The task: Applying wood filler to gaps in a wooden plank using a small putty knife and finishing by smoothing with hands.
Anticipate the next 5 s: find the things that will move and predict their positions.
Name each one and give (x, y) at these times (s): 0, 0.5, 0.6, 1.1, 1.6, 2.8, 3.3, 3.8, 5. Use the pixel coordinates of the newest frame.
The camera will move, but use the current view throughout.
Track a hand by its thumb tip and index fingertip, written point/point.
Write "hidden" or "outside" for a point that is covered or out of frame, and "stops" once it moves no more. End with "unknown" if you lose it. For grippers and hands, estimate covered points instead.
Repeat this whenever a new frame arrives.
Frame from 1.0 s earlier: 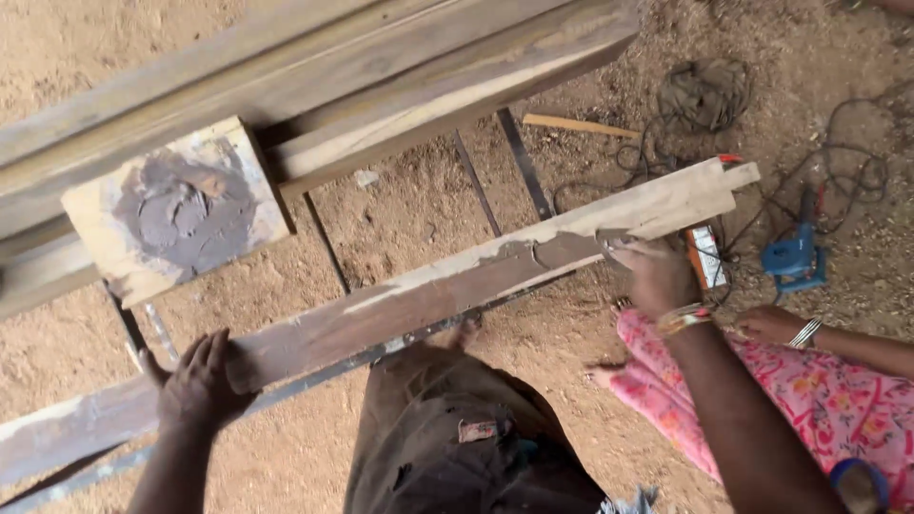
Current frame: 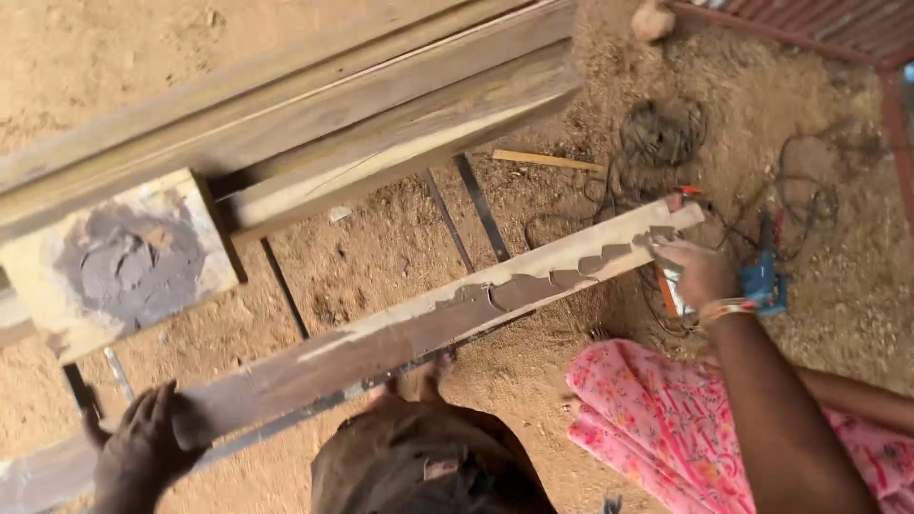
small putty knife: (656, 241) (666, 216) (679, 211) (504, 288) (648, 227) (429, 324) (543, 287) hidden (515, 258)
left hand: (210, 436)/(166, 370) (209, 437)/(167, 372) (207, 437)/(165, 369) (212, 431)/(165, 370) (211, 430)/(169, 367) (211, 431)/(163, 366) (205, 433)/(167, 372) (202, 434)/(164, 372) (191, 429)/(161, 373)
right hand: (689, 238)/(657, 223) (688, 229)/(666, 211) (694, 221)/(676, 204) (540, 285)/(533, 266) (655, 253)/(639, 236) (436, 329)/(429, 316) (571, 283)/(550, 265) (424, 324)/(422, 311) (508, 269)/(514, 261)

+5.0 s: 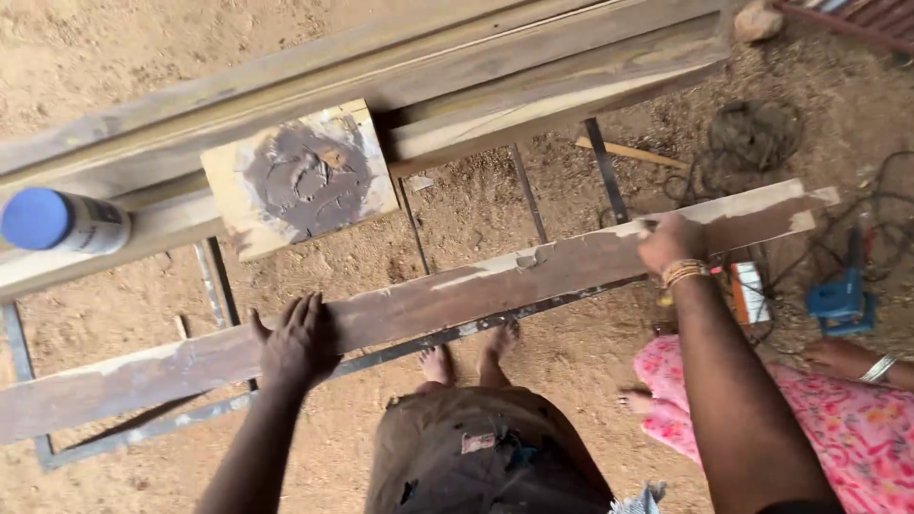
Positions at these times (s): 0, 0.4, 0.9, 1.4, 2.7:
small putty knife: (643, 230) (461, 285) (594, 282) (633, 248) (500, 285)
right hand: (634, 239)/(640, 233) (518, 280)/(514, 276) (581, 300)/(575, 292) (628, 267)/(628, 255) (506, 301)/(507, 296)

